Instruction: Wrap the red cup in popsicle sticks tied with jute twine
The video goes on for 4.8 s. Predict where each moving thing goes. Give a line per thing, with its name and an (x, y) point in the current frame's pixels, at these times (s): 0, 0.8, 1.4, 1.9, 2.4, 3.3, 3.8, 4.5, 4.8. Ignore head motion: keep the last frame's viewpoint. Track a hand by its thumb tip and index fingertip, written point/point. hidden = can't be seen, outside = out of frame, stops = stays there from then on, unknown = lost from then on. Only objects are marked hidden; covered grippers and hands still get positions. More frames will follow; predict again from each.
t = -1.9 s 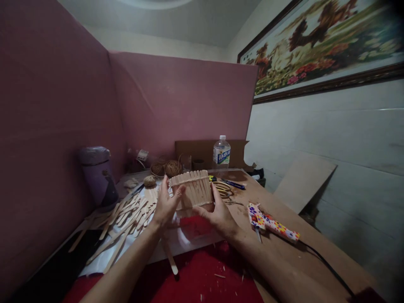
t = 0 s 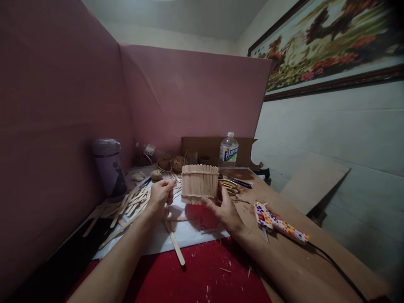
right hand: (203, 197)/(211, 182) (204, 197)/(212, 179) (204, 197)/(212, 180) (201, 201)/(211, 180) (202, 199)/(212, 175) (198, 189)/(202, 180) (200, 190)/(199, 182) stops

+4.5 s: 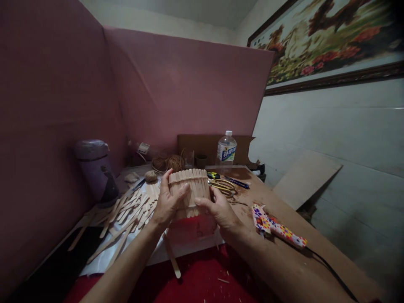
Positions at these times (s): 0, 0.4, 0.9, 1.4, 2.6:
left hand: (188, 183)/(174, 170) (186, 182)/(173, 170) (183, 181)/(171, 170) (179, 181)/(173, 171) (183, 183)/(171, 171)
right hand: (196, 198)/(198, 186) (199, 197)/(198, 188) (202, 199)/(198, 190) (206, 203)/(203, 184) (205, 205)/(203, 183)

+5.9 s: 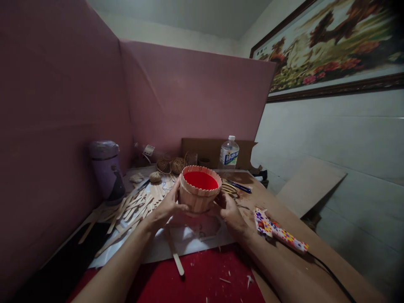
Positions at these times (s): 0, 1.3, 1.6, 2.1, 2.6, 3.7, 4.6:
red cup wrapped in popsicle sticks and twine: (199, 189) (192, 194) (193, 194) (194, 193) (192, 188) (198, 192) (203, 191)
left hand: (190, 208)/(189, 173) (180, 195)/(181, 187) (177, 207)/(186, 189) (189, 200)/(191, 185) (183, 187)/(190, 183) (188, 189)/(193, 184) (202, 201)/(185, 170)
right hand: (208, 204)/(208, 182) (218, 208)/(209, 197) (214, 213)/(205, 192) (214, 208)/(207, 187) (209, 204)/(208, 186) (208, 206)/(207, 183) (202, 209)/(216, 180)

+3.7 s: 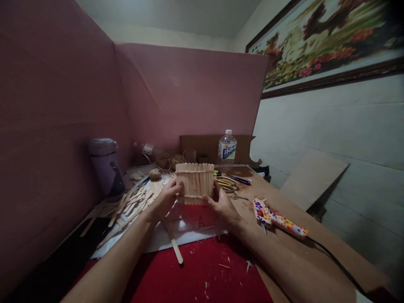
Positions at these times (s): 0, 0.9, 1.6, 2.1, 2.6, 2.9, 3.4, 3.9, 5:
red cup wrapped in popsicle sticks and twine: (195, 183) (200, 182) (195, 179) (196, 178) (196, 178) (194, 179) (192, 182) (185, 188) (184, 190)
left hand: (184, 181)/(190, 177) (198, 191)/(182, 163) (193, 188)/(181, 166) (187, 181)/(184, 177) (192, 184)/(187, 167) (195, 185)/(192, 176) (193, 184)/(190, 177) (184, 177)/(182, 171) (172, 168)/(167, 168)
right hand: (204, 194)/(204, 175) (199, 199)/(213, 172) unknown

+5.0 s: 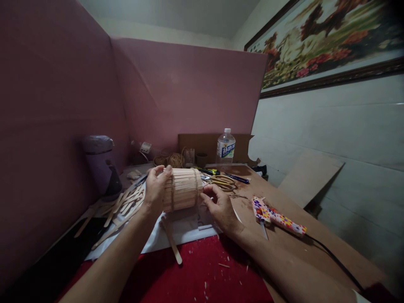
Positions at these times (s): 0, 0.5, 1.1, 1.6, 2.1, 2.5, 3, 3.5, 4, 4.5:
red cup wrapped in popsicle sticks and twine: (182, 189) (191, 187) stops
left hand: (170, 166)/(166, 166) (181, 176)/(173, 164) (184, 175)/(181, 166) (192, 180)/(180, 162) (194, 181)/(182, 164) (196, 184)/(186, 164) (194, 182)/(183, 165) (194, 182)/(182, 164) (192, 183)/(181, 163) (188, 180)/(178, 164)
right hand: (201, 193)/(201, 195) (212, 188)/(208, 186) (213, 183)/(211, 182) (213, 185)/(209, 181) (211, 186)/(205, 181) (215, 187)/(206, 185) (211, 188)/(207, 187) (212, 190)/(206, 191) (211, 189)/(210, 193) (215, 183)/(215, 184)

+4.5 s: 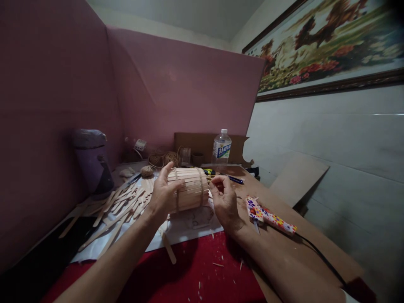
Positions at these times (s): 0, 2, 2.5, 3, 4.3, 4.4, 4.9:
red cup wrapped in popsicle sticks and twine: (187, 189) (193, 186) (196, 182) (195, 183) (199, 181) stops
left hand: (185, 179)/(174, 162) (182, 210)/(189, 173) (190, 203)/(187, 169) (192, 198)/(184, 170) (198, 201)/(192, 170) stops
right hand: (212, 182)/(211, 184) (202, 191)/(211, 195) (209, 182)/(212, 183) (210, 181)/(209, 185) (198, 192)/(198, 178) stops

